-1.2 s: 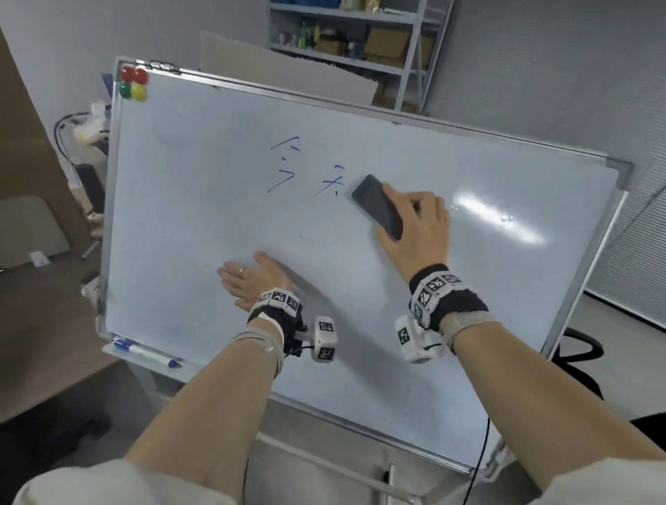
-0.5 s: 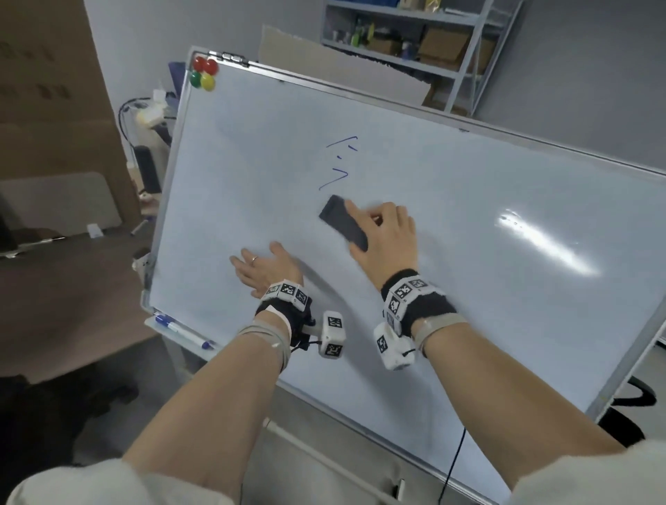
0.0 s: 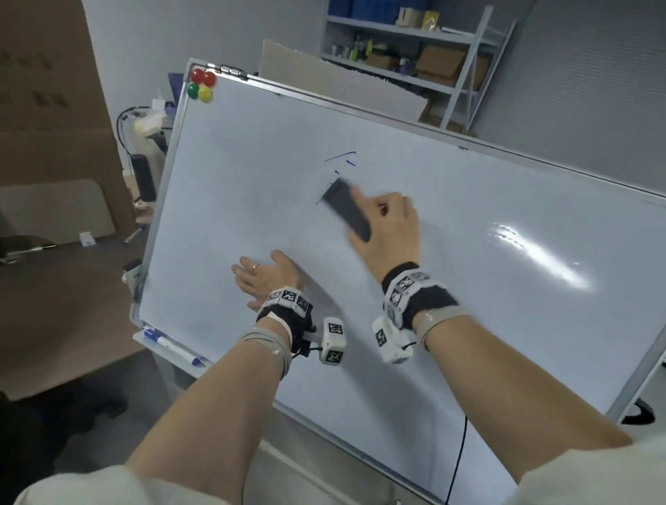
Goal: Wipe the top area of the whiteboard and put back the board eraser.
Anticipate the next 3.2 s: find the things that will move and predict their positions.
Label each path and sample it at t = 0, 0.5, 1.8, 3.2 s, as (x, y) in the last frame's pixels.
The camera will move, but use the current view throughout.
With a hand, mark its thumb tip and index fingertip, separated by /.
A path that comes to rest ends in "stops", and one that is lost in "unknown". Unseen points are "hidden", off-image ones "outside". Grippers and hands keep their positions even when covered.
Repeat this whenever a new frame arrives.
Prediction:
dark gray board eraser: (348, 208) (334, 153) (310, 284) (205, 378)
left hand: (271, 255)/(241, 261) (254, 237)/(224, 246) (249, 283)/(231, 286) (179, 376)/(196, 387)
right hand: (353, 229)/(358, 188) (338, 175)/(347, 132) (322, 305)/(307, 266) (210, 399)/(216, 377)

